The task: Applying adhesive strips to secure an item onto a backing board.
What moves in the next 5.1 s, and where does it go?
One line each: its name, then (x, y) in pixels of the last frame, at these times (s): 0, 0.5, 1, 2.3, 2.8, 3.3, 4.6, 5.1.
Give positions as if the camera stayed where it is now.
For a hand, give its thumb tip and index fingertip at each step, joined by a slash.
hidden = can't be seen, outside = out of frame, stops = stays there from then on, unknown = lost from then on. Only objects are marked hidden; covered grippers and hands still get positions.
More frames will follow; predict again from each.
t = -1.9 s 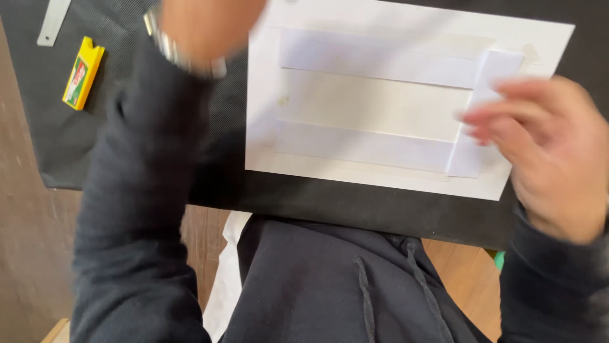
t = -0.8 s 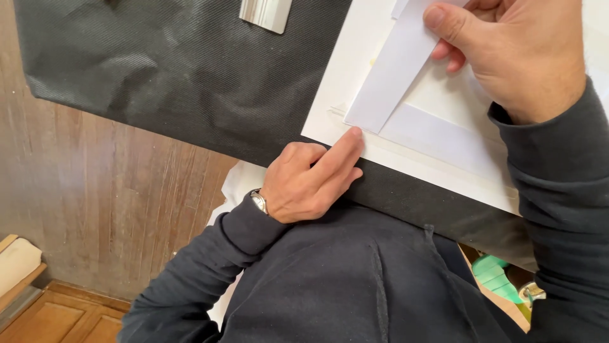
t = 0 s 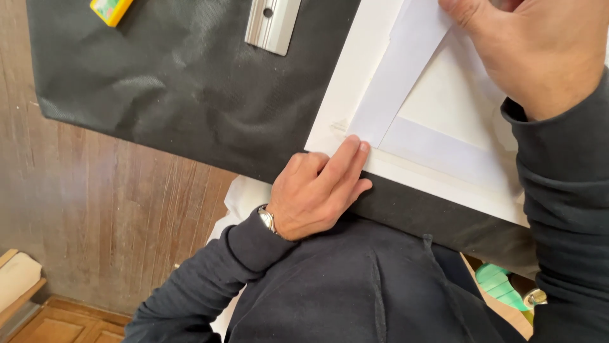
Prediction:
white paper strip: (405, 63) (416, 34) (421, 20) (419, 13) (418, 14) (415, 16) outside outside
left hand: (365, 178)/(362, 145) (364, 179)/(364, 148) (365, 179)/(365, 149) (364, 180)/(365, 150) (365, 179)/(365, 149) (367, 178)/(368, 144) (401, 70)/(407, 40) (397, 73)/(387, 44)
right hand: (459, 6)/(466, 7) (453, 1)/outside outside outside outside outside outside unknown

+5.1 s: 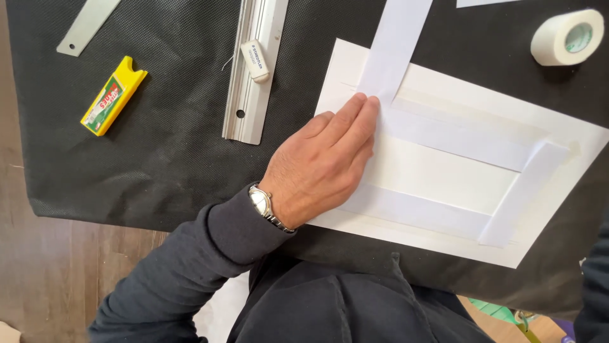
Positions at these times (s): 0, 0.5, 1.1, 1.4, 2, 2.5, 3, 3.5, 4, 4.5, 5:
white paper strip: (384, 76) (386, 71) (381, 53) (381, 54) (379, 53) (383, 69) (391, 68) (427, 114) (486, 184) (513, 200) (548, 247)
green pencil: hidden (458, 17) (449, 47) (451, 49) (448, 48) hidden hidden hidden hidden hidden hidden
left hand: (366, 142)/(355, 120) (363, 137)/(362, 113) (360, 140)/(364, 109) (359, 140)/(366, 108) (360, 138)/(366, 108) (360, 136)/(357, 116) (370, 143)/(365, 118) (396, 169)/(396, 139) (454, 215)/(466, 171) (478, 206)/(498, 188) (539, 226)/(602, 238)

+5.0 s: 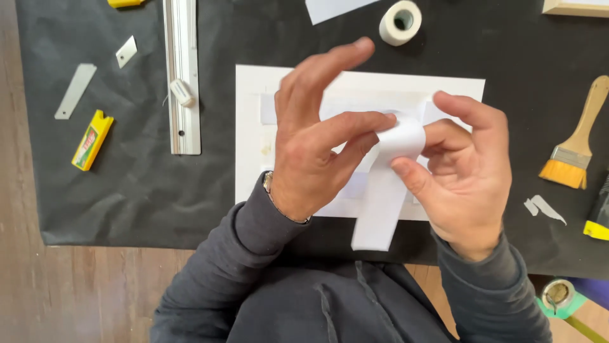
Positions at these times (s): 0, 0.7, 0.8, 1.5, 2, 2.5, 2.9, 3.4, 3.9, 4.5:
white paper strip: (398, 148) (392, 137) (389, 137) (385, 140) (387, 142) (386, 146) (391, 125) (383, 125) (382, 124) (372, 134)
left hand: (378, 132)/(391, 114) (388, 117)/(390, 104) (385, 117)/(387, 105) (388, 124)/(382, 117) (388, 125)/(384, 121) (389, 134)/(381, 132) (365, 140)/(359, 129) (346, 134)/(347, 115) (337, 129)/(343, 117) (338, 132)/(336, 117)
right hand: (397, 160)/(444, 99) (408, 109)/(440, 80) (405, 108)/(439, 82) (398, 116)/(420, 97) (400, 116)/(407, 97) (398, 110)/(404, 107) (434, 90)/(433, 88) (439, 97)/(435, 103) (437, 98)/(431, 102) (409, 115)/(416, 115)

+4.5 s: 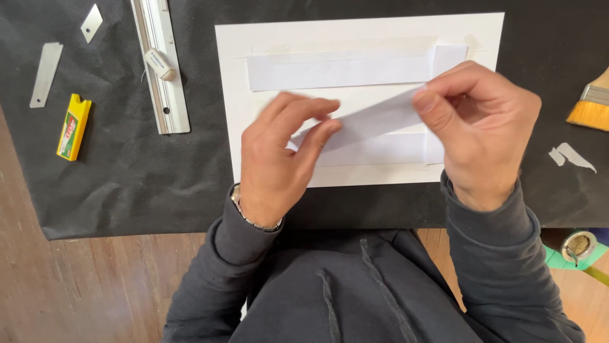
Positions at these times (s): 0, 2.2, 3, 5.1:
white paper strip: (373, 120) (350, 124) (367, 135) (338, 84)
yellow and black utility knife: hidden (570, 132) (492, 134) hidden
left hand: (335, 120)/(331, 104) (323, 51)/(335, 60) (373, 98)/(372, 84) (355, 66)/(365, 54)
right hand: (416, 95)/(424, 94) (567, 161)/(599, 112) (495, 142)/(509, 106) (483, 127)/(484, 113)

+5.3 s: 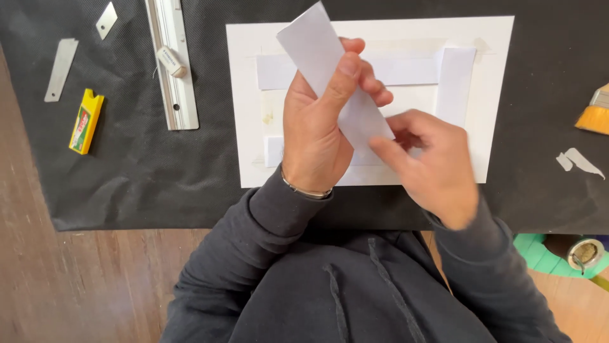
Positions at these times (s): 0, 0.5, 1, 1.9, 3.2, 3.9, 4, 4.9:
white paper strip: (338, 84) (412, 116) (300, 142) (205, 108) (186, 88) (184, 93) stops
right hand: (379, 142)/(387, 132) (439, 157)/(449, 155) (418, 180)/(408, 174) (282, 87)/(282, 72) (271, 80)/(275, 64) (270, 79)/(282, 68) stops

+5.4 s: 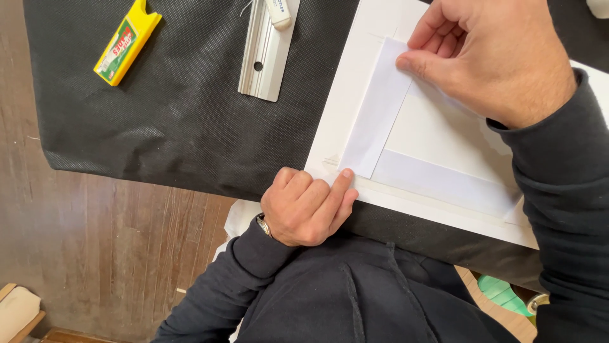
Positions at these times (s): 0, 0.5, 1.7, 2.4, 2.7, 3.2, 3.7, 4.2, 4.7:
white paper strip: (379, 109) (378, 109) (537, 181) stops
roll of white tape: (599, 8) (599, 8) outside (570, 196) (559, 192) (550, 199) (555, 198) (562, 209) (561, 219)
left hand: (350, 183)/(347, 167) (348, 184)/(344, 169) (373, 201)/(380, 190) (510, 211)/(519, 186) (503, 207)/(512, 184) (495, 213)/(505, 195) (491, 207)/(501, 192) (481, 204)/(514, 197) (486, 215)/(535, 201)
right hand: (402, 57)/(422, 46) (403, 60)/(422, 36) outside (537, 187)/(550, 187) (508, 198)/(538, 182) (494, 206)/(526, 181) (504, 201)/(537, 181) (550, 186)/(605, 196) (563, 179)/(600, 197)

